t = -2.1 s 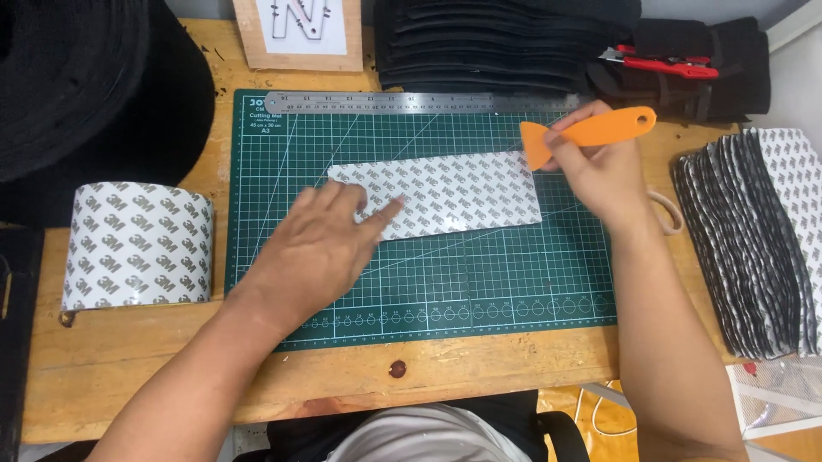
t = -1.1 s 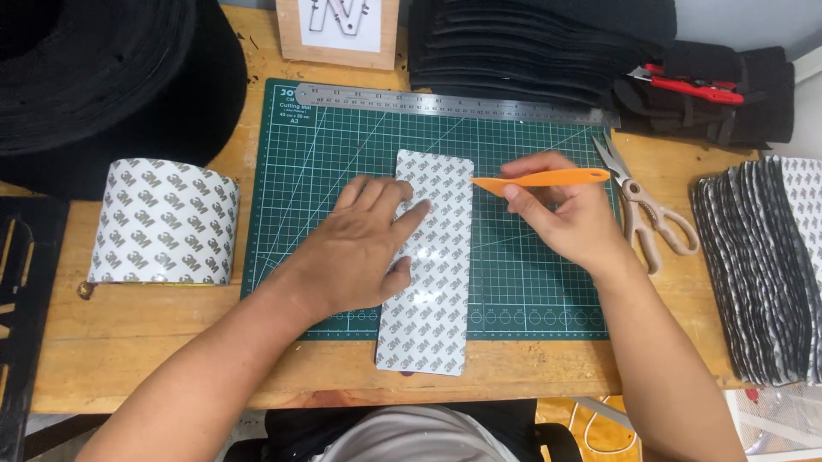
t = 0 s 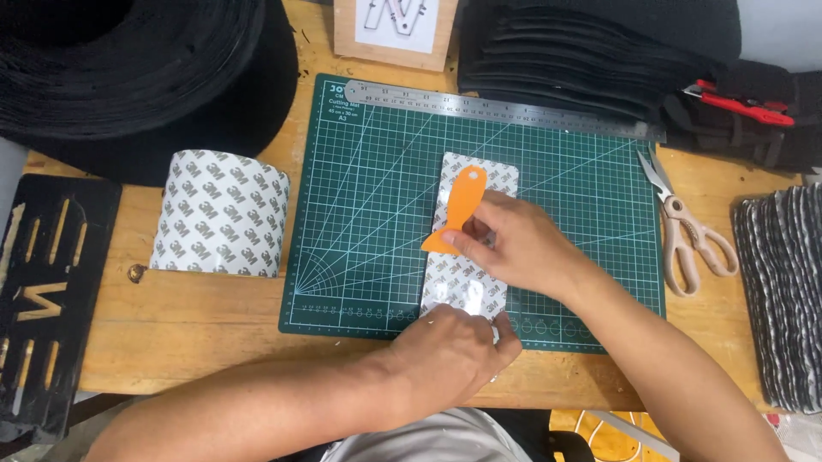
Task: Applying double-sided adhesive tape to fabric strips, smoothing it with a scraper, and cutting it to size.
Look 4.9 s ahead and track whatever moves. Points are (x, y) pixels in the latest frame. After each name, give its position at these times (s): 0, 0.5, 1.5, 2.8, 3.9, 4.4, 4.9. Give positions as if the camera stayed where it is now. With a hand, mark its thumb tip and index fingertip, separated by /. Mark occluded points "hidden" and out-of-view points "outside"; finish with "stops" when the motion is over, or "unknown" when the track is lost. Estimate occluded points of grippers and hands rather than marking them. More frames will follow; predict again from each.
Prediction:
black fabric strip with 3M tape backing: (470, 261) (471, 256) (471, 261) (469, 260) (457, 261) (454, 246) (466, 245)
orange plastic scraper: (457, 212) (459, 122) (506, 143) (435, 428) (571, 140) (653, 187) (701, 209)
left hand: (479, 353)/(506, 320) (476, 350)/(506, 321) (476, 222)/(480, 218) (468, 206)/(461, 170) (447, 243)/(471, 223) (408, 235)/(490, 212) (482, 258)/(474, 185)
right hand: (447, 240)/(447, 231) (452, 172)/(461, 173) (480, 192)/(472, 189) (431, 414)/(422, 395) (521, 159)/(516, 152) (618, 214)/(642, 234) (562, 160)/(563, 176)

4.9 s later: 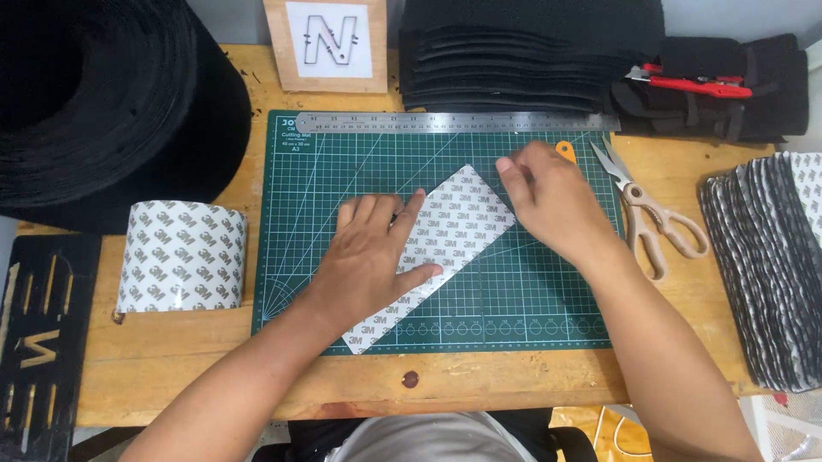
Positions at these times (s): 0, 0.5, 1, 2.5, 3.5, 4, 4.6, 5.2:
black fabric strip with 3M tape backing: (417, 257) (461, 209) (474, 172) (463, 177) (457, 171) (459, 141) (451, 208) (395, 203)
left hand: (434, 268)/(419, 198) (421, 248)/(404, 173) (373, 197)/(371, 190) (345, 175)/(360, 174) (326, 173)/(346, 169) (343, 174)/(347, 175) (320, 158)/(382, 203) (382, 197)/(392, 184)
right hand: (503, 163)/(510, 178) (534, 164)/(546, 92) (579, 131)/(602, 71) (556, 142)/(548, 111) (567, 139)/(550, 117) (570, 144)/(559, 113) (557, 160)/(541, 125) (475, 207)/(473, 188)

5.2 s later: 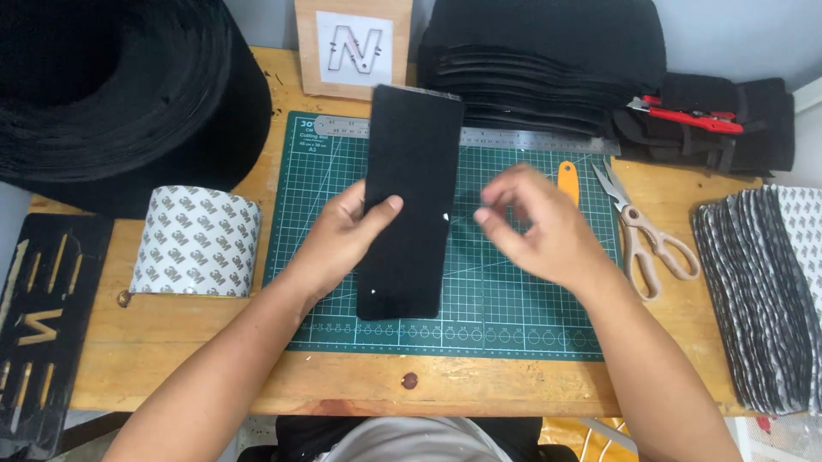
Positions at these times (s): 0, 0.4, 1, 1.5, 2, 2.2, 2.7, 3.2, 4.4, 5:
black fabric strip with 3M tape backing: (410, 205) (410, 206) (411, 208) (407, 201) (389, 185) (391, 174) (378, 158) (377, 156) (380, 148) (364, 145)
left hand: (398, 199)/(407, 188) (404, 204)/(409, 185) (406, 207)/(414, 189) (403, 199)/(407, 182) (383, 186)/(384, 162) (384, 188)/(386, 159) (397, 204)/(379, 149) (401, 217)/(402, 186) (405, 219)/(400, 180) (401, 208)/(391, 166)
right hand: (486, 214)/(485, 196) (458, 229)/(453, 209) (453, 226)/(454, 217) (460, 226)/(464, 223) (415, 382)/(431, 370) (409, 367)/(421, 352) (422, 267)/(424, 250) (436, 249)/(437, 223) (428, 287)/(418, 269) (443, 269)/(421, 244)

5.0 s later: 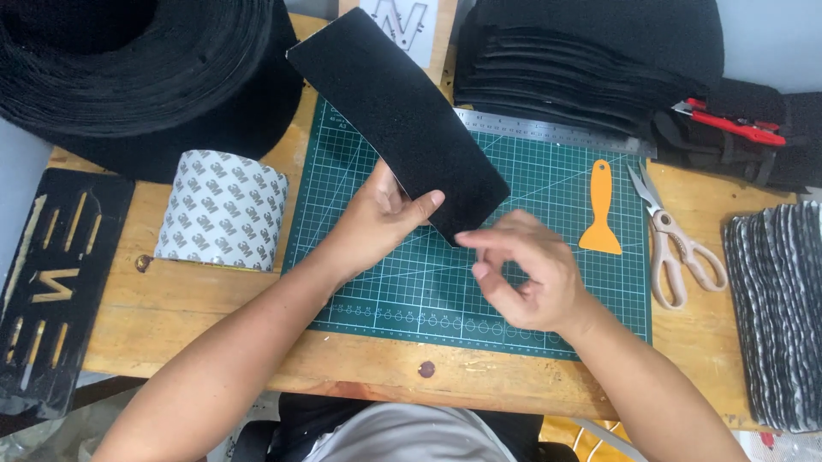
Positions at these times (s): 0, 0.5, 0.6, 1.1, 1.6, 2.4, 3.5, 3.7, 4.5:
black fabric strip with 3M tape backing: (402, 126) (419, 130) (452, 149) (495, 159) (516, 258) (482, 215) (487, 207) (479, 182) (553, 222)
left hand: (436, 194)/(427, 150) (440, 199)/(437, 155) (454, 221)/(461, 181) (434, 202)/(446, 190) (403, 162)/(447, 208) (434, 194)/(438, 165) (390, 151)/(398, 150) (362, 140)/(367, 137) (412, 170)/(424, 157)
right hand: (478, 261)/(460, 233) (503, 200)/(528, 156) (508, 196)/(553, 133) (517, 200)/(542, 145) (530, 206)/(540, 205) (512, 201)/(511, 156) (533, 190)/(525, 155) (555, 204)/(542, 164) (567, 218)/(552, 206)

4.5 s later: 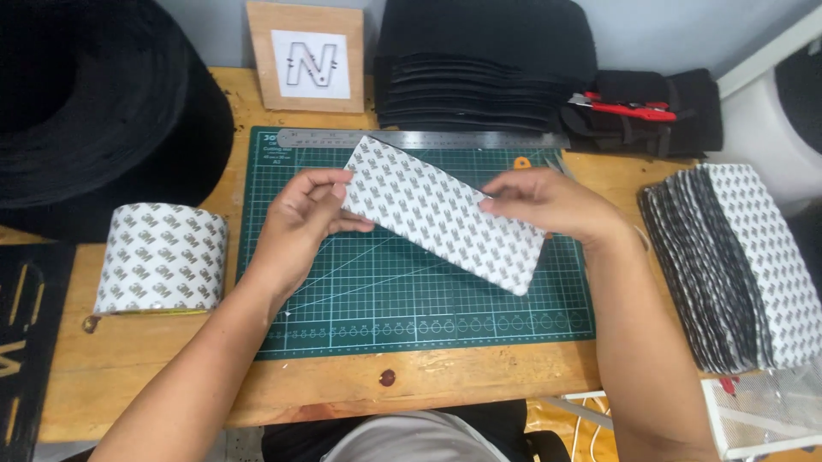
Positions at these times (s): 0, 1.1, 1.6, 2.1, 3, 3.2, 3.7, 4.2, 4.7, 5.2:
black fabric strip with 3M tape backing: (443, 213) (809, 259) (817, 247) (802, 247) (775, 250) (775, 250) hidden hidden hidden hidden
roll of 3M double-sided tape: (162, 261) (162, 261) (162, 261) (162, 261) (162, 261) (162, 261) (162, 261) (162, 261) (162, 261) (183, 255)
left hand: (337, 190)/(350, 177) (385, 242)/(401, 218) (387, 242)/(403, 220) (389, 245)/(406, 224) (370, 214)/(366, 230) (326, 193)/(348, 209) (323, 185)/(344, 191) (372, 222)/(380, 185) (354, 255)/(340, 232) (255, 284)/(166, 222)
right hand: (487, 211)/(476, 203) outside/(818, 239) (776, 259)/outside (735, 275)/(796, 230) (699, 234)/(675, 242) (462, 288)/(447, 255) (288, 443)/(249, 389) (373, 205)/(365, 202) (391, 211)/(391, 215) (384, 221)/(382, 220)

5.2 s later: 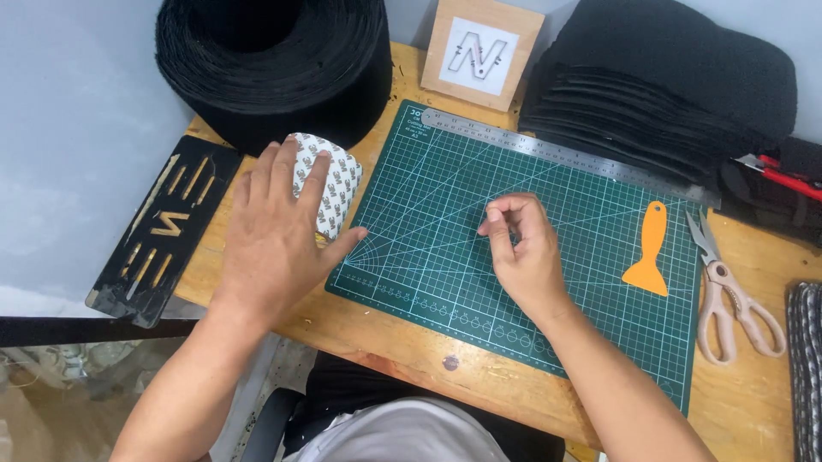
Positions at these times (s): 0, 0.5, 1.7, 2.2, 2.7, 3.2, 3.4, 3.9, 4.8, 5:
roll of 3M double-sided tape: (312, 187) (282, 192) (260, 189) (299, 195) (311, 195) stops
left hand: (368, 229)/(321, 153) (312, 233)/(280, 161) (284, 224)/(223, 162) (300, 205)/(250, 161) (288, 192)/(269, 170) (270, 186)/(275, 168) (270, 194)/(258, 156) (314, 209)/(298, 165) stops
right hand: (492, 214)/(491, 213) (456, 267)/(452, 274) (445, 252)/(442, 240) (437, 253)/(435, 230) (373, 216)/(380, 194) (325, 204)/(362, 178) (328, 206)/(361, 174) (335, 205)/(358, 170) (349, 208)/(374, 190) (357, 210)/(366, 219)

